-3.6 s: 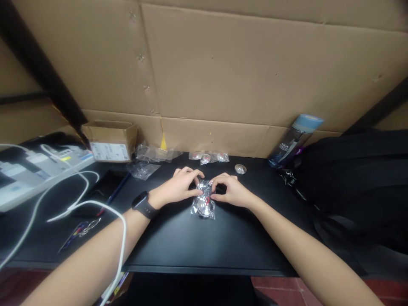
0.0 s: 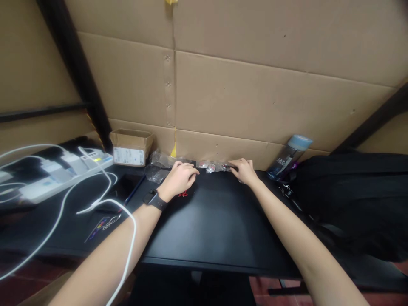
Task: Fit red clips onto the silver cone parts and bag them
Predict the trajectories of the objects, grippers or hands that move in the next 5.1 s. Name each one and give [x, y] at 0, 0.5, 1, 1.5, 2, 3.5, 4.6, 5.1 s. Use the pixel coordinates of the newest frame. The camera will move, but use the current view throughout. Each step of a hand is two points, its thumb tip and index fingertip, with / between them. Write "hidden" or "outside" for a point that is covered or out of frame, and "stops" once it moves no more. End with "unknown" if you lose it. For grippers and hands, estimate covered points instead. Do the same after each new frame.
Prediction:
silver cone part: hidden [242, 178] [242, 178] [242, 178] [242, 178] [232, 175] [219, 186] [219, 187]
left hand: [195, 175]/[199, 176] [192, 174]/[196, 173] [189, 176]/[191, 168] [185, 172]/[186, 168] [187, 168]/[191, 157] [189, 180]/[187, 183] [216, 188]/[217, 188] [217, 188]/[217, 191]
right hand: [233, 167]/[229, 164] [243, 183]/[239, 173] [243, 182]/[240, 174] [243, 182]/[239, 174] [243, 182]/[239, 174] [235, 180]/[231, 169] [222, 197]/[220, 179] [222, 198]/[220, 180]

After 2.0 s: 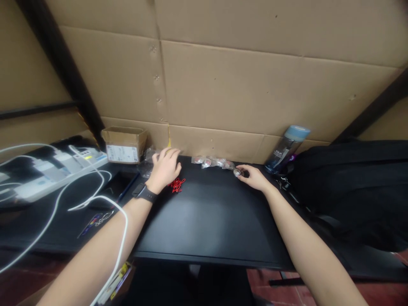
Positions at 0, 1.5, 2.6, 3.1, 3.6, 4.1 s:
silver cone part: [238, 172] [226, 169] [211, 180] [211, 181] stops
left hand: [180, 163]/[184, 153] [183, 175]/[182, 179] [209, 182]/[210, 182] stops
right hand: [239, 176]/[235, 168] [228, 173]/[224, 163] [214, 190]/[212, 173] [214, 192]/[212, 174] [212, 192]/[212, 175] [211, 194]/[212, 175]

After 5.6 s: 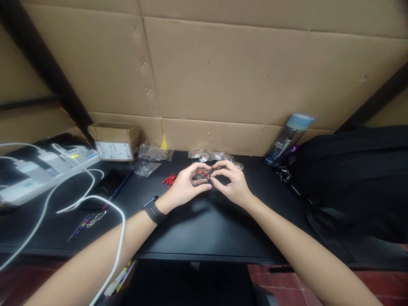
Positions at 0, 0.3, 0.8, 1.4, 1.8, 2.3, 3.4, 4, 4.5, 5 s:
silver cone part: [208, 176] [208, 176] [223, 178] [228, 179] stops
silver cone part: [240, 167] [239, 167] [238, 166] [237, 166] [237, 165] [236, 159] [223, 160] [220, 164] [219, 166] [215, 171]
small red clip: [204, 174] [213, 175] [226, 177] [230, 176] [230, 176] [230, 176] [230, 176] hidden hidden hidden
small red clip: hidden hidden hidden hidden hidden hidden [187, 168] [190, 170] [193, 174] [198, 176]
left hand: [212, 186]/[210, 170] [211, 185]/[208, 171] [206, 183]/[212, 174] [187, 169]/[192, 165] [180, 165]/[184, 163] [174, 175]/[177, 176] [185, 166]/[181, 167] [189, 169]/[196, 168] [194, 171]/[193, 165] [201, 180]/[197, 171]
right hand: [213, 178]/[211, 178] [220, 174]/[219, 176] [227, 174]/[229, 176] [237, 169]/[236, 162] [236, 169]/[236, 163] [236, 163]/[237, 156] [226, 166]/[223, 157] [222, 170]/[218, 160] [221, 171]/[217, 161] [216, 178]/[214, 166]

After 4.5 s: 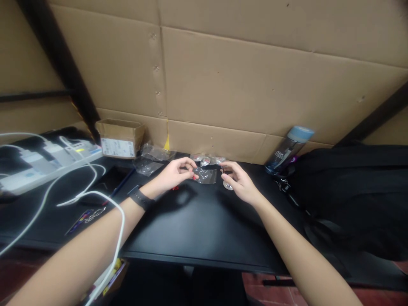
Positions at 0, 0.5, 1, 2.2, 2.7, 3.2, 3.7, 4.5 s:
silver cone part: [222, 171] [218, 176] [209, 180] [207, 181] [207, 182] [208, 183] [209, 182] [219, 173]
small red clip: [196, 177] [200, 179] [207, 182] [205, 184] [206, 183] [205, 188] [205, 192] [205, 192]
left hand: [196, 173]/[196, 168] [203, 183]/[199, 174] [208, 186]/[206, 182] [205, 183]/[204, 180] [207, 185]/[202, 178] [210, 183]/[208, 176] [210, 179]/[210, 171] [199, 188]/[208, 188]
right hand: [223, 175]/[220, 166] [218, 182]/[216, 171] [210, 191]/[211, 174] [207, 193]/[212, 175] [206, 194]/[211, 177] [208, 195]/[213, 174] [210, 190]/[214, 173] [218, 181]/[221, 167]

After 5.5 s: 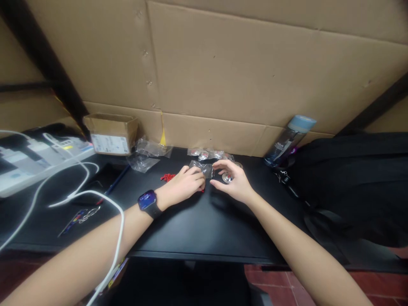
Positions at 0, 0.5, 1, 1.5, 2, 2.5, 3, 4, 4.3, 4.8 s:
small red clip: [201, 190] [207, 177] [207, 178] [206, 177] [207, 177] [207, 177] [207, 177] [205, 178] [203, 177] [202, 176]
left hand: [204, 188]/[203, 188] [207, 177]/[208, 175] [207, 177]/[208, 177] [206, 178]/[208, 177] [205, 177]/[208, 177] [207, 179]/[208, 176] [205, 178]/[208, 179] [207, 179]/[204, 166] [206, 177]/[204, 165] [209, 180]/[207, 164]
right hand: [212, 182]/[214, 166] [209, 187]/[211, 169] [208, 188]/[210, 170] [207, 188]/[210, 170] [208, 185]/[213, 169] [207, 188]/[208, 171] [208, 184]/[213, 168] [205, 189]/[208, 169] [204, 188]/[209, 168] [210, 181]/[210, 169]

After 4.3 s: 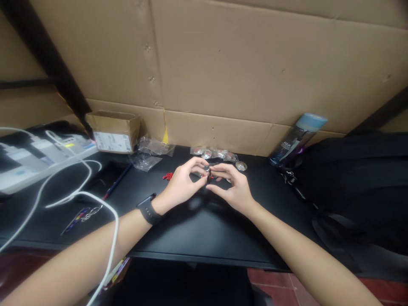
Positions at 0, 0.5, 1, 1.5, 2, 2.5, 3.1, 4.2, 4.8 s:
silver cone part: [229, 179] [229, 179] [229, 179] [229, 179] [229, 179] [236, 181] [239, 181] [212, 169] [211, 165]
silver cone part: [208, 175] [210, 171] [210, 177] [209, 178] [242, 164] [247, 181] [246, 182] [216, 167] [225, 162]
small red clip: hidden hidden hidden hidden [234, 175] [234, 176] [236, 175] [210, 167] [211, 164]
small red clip: [207, 177] [206, 176] [210, 176] [214, 175] [247, 164] [251, 181] [250, 178] [218, 171] [232, 165]
left hand: [209, 177]/[208, 165] [212, 180]/[211, 164] [211, 187]/[217, 173] [210, 185]/[211, 172] [206, 182]/[209, 172] [226, 180]/[235, 176] [235, 173]/[234, 177] [215, 167]/[213, 167] [214, 164]/[212, 163]
right hand: [208, 189]/[213, 168] [214, 181]/[214, 169] [215, 176]/[213, 176] [220, 173]/[220, 175] [251, 162]/[250, 164] [253, 176]/[252, 178] [250, 181]/[248, 180] [218, 172]/[217, 172] [230, 166]/[229, 165]

